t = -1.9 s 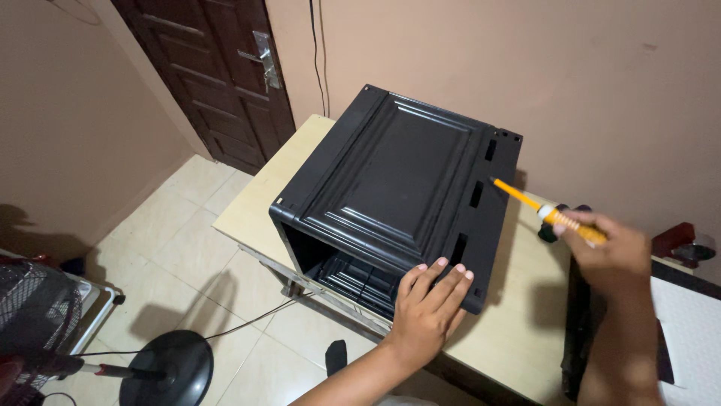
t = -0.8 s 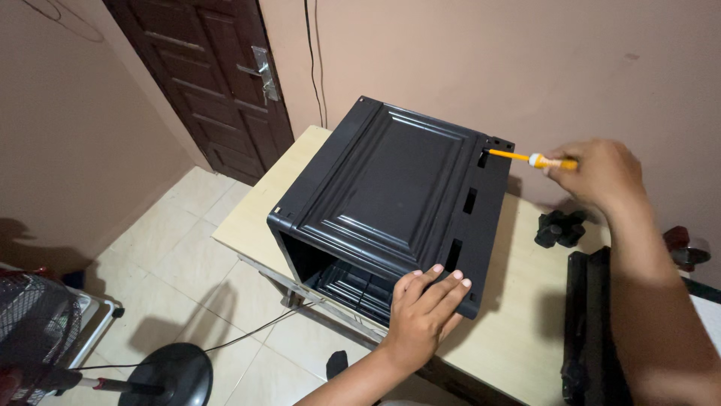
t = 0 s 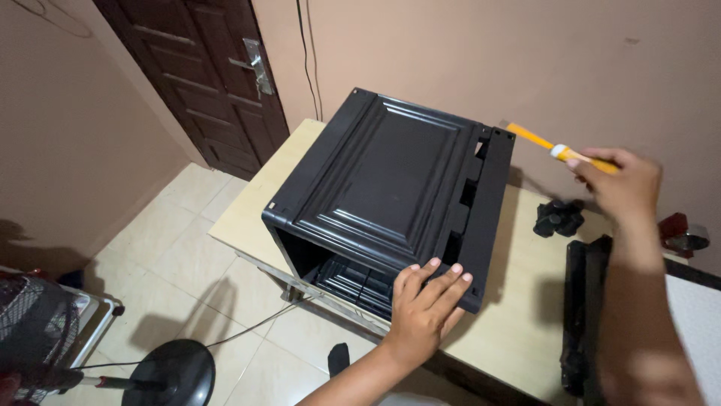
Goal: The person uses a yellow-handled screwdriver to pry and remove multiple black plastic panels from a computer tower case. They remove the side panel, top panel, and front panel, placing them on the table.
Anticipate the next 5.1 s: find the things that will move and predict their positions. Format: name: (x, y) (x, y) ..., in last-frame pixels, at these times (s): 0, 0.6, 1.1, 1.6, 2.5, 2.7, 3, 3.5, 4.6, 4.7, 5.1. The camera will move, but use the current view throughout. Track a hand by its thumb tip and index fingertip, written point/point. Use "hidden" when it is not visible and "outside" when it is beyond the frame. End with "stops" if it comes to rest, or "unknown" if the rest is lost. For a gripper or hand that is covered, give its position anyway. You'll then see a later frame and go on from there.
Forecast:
yellow-handled screwdriver: (559, 151) (521, 253) (528, 185) (516, 159) (536, 217) (520, 237) (482, 267) (432, 288) (530, 158) (529, 156) (543, 185)
black plastic case body: (379, 198) (379, 198) (387, 203) (393, 202) (392, 189) (379, 197) (367, 201) (365, 189) (377, 177) (378, 176) (384, 160)
black ribbed tray-like panel: (484, 217) (484, 217) (483, 216) (478, 219) (488, 225) (479, 239) (458, 244) (437, 237) (444, 226) (447, 222) (423, 236)
thin flat black panel: hidden hidden hidden hidden (420, 111) (413, 124) (397, 138) (387, 144) (388, 146) (390, 145) (396, 128)
left hand: (463, 308)/(468, 276) (466, 322)/(443, 263) (315, 149)/(282, 135) (349, 117)/(332, 128) (314, 148)/(310, 166) (305, 162)/(304, 179) (291, 176)/(293, 193) (280, 173)/(291, 181) (401, 272)/(355, 240) (396, 273)/(354, 241) (351, 251)/(321, 209)
right hand: (574, 163)/(583, 155) (516, 267)/(504, 272) (511, 188)/(503, 189) (498, 167)/(500, 173) (493, 237)/(508, 237) (481, 255)/(494, 256) (451, 278)/(464, 287) (412, 291)/(421, 293) (499, 176)/(510, 171) (503, 173)/(512, 169) (507, 207)/(525, 201)

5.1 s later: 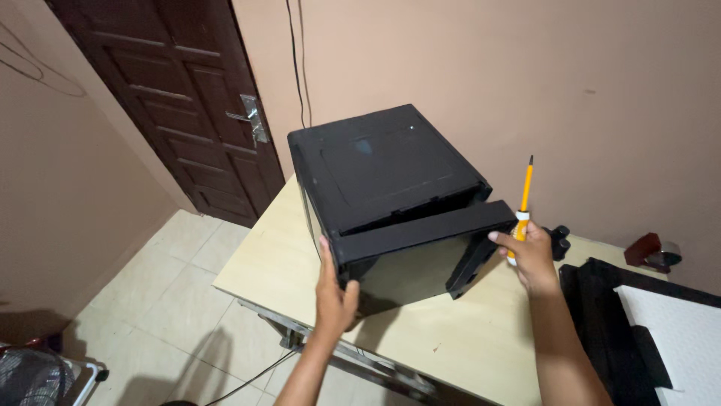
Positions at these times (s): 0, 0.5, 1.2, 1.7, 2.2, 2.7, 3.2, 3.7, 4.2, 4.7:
yellow-handled screwdriver: (523, 213) (504, 239) (503, 244) (520, 296) (563, 401) outside outside outside outside outside
black ribbed tray-like panel: (417, 259) (390, 268) (377, 266) (372, 303) (364, 366) (486, 394) (695, 392) outside outside (523, 266)
left hand: (348, 279)/(319, 238) (314, 261)/(301, 221) (311, 261)/(295, 219) (303, 325)/(294, 272) (320, 387)/(334, 360) outside/(393, 367) (509, 386)/(504, 321) (678, 383)/(626, 316) (674, 396)/(630, 331) (646, 390)/(592, 328)
right hand: (493, 234)/(508, 228) (472, 263)/(488, 248) (471, 264)/(484, 250) (483, 321)/(494, 301) outside/(554, 398) outside outside outside outside outside

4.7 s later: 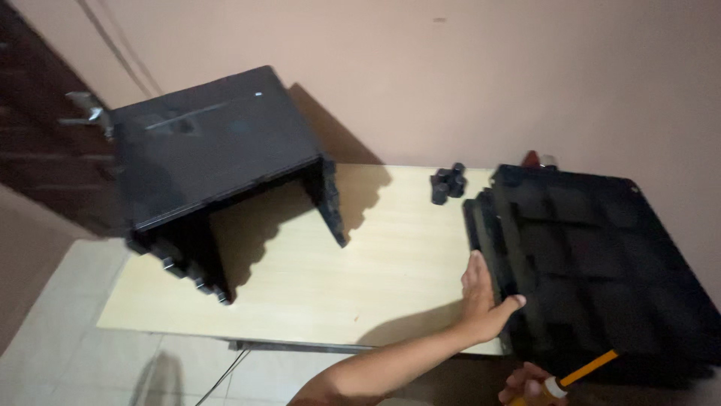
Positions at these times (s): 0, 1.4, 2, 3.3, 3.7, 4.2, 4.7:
yellow-handled screwdriver: (558, 385) (302, 313) (340, 319) (329, 291) (322, 293) (321, 299) (330, 293)
black plastic case body: (220, 175) (221, 157) (239, 170) (251, 173) (256, 176) stops
thin flat black panel: (214, 144) (216, 127) (242, 142) (249, 149) stops
left hand: (522, 298)/(476, 253) (151, 225)/(109, 192) (216, 242)/(163, 198) (252, 262)/(220, 221) stops
right hand: (530, 374)/(524, 359) (291, 332)/(290, 318) (329, 336)/(327, 324) (339, 308)/(330, 291) (333, 312)/(323, 297) (327, 316)/(320, 302) (334, 313)/(327, 295)

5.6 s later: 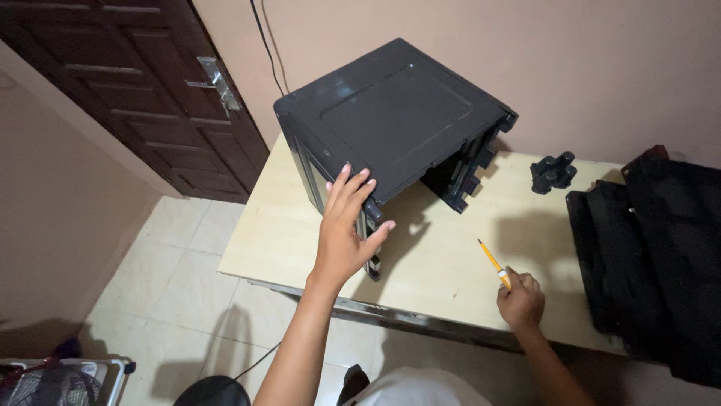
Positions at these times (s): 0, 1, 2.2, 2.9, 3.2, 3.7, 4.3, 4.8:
black plastic case body: (389, 147) (383, 146) (398, 155) (401, 157) (398, 158) (395, 162) (388, 156) (386, 154)
thin flat black panel: (394, 116) (389, 121) (378, 119) (378, 120) (380, 121) (389, 126) (405, 137) (443, 158)
left hand: (392, 224)/(374, 183) (377, 211)/(363, 186) (281, 91)/(287, 98) (284, 90)/(288, 100) stops
right hand: (504, 287)/(509, 268) (412, 168)/(405, 182) (410, 170)/(407, 180) (418, 171)/(414, 182) (418, 160)/(412, 159) (428, 171)/(421, 168) (446, 183)/(434, 189) (494, 193)/(479, 185)

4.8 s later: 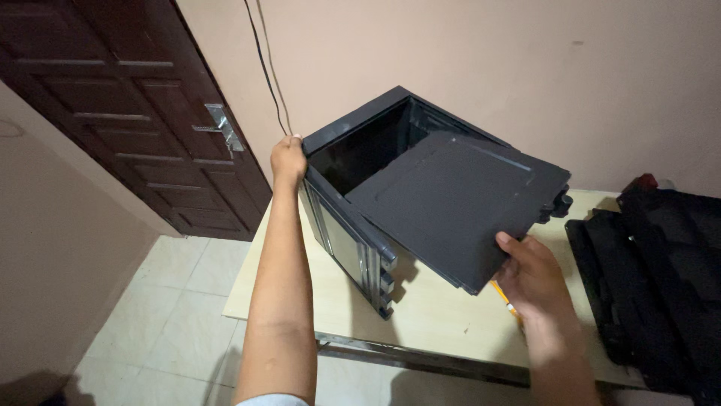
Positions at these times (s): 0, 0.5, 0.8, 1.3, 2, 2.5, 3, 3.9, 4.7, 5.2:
yellow-handled screwdriver: (507, 301) (507, 301) (507, 301) (507, 301) (507, 301) (507, 301) (507, 301) (514, 315) (473, 323) (419, 313)
black plastic case body: (389, 192) (377, 192) (371, 187) (364, 181) (385, 182) (384, 192) (398, 188) (398, 188) (397, 193) (409, 195)
thin flat black panel: (460, 208) (536, 237) (626, 262) outside outside outside outside (677, 273) stops
left hand: (296, 136)/(300, 146) (299, 136)/(302, 145) (295, 138)/(297, 141) (289, 132)/(289, 143) (429, 225)/(411, 204) (429, 228)/(408, 209) (445, 233)/(426, 213) (436, 240)/(413, 216) (314, 208)/(316, 167) (334, 205)/(323, 165)
right hand: (504, 234)/(487, 225) (604, 283)/(571, 283) (665, 325)/(628, 311) (720, 361)/(713, 367) outside outside (672, 307)/(660, 297) (522, 324)/(540, 308) (457, 335)/(454, 317) (400, 315)/(408, 314)

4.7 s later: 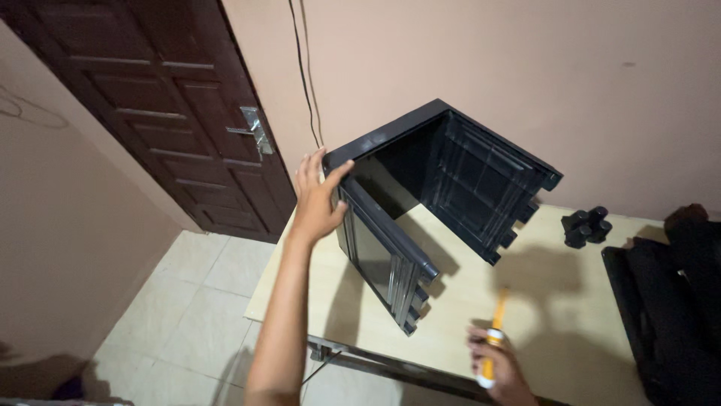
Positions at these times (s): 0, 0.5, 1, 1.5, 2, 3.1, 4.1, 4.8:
yellow-handled screwdriver: (495, 337) (440, 322) (500, 335) (553, 366) (562, 344) (551, 287) (355, 300) (283, 304)
black plastic case body: (426, 197) (437, 201) (452, 220) (456, 264) (434, 249) (447, 245) (457, 252) (456, 253)
left hand: (344, 206)/(349, 166) (364, 205)/(356, 164) (408, 202)/(399, 155) (406, 175)/(386, 134) (407, 143)/(390, 116) (386, 187)/(380, 169) (387, 301)/(400, 298) (390, 308)/(402, 303)
right hand: (477, 348)/(475, 330) (418, 322)/(426, 321) (481, 327)/(485, 328) (516, 377)/(521, 365) (517, 354)/(525, 334) (533, 303)/(532, 294) (450, 305)/(423, 292) (433, 300)/(418, 297)

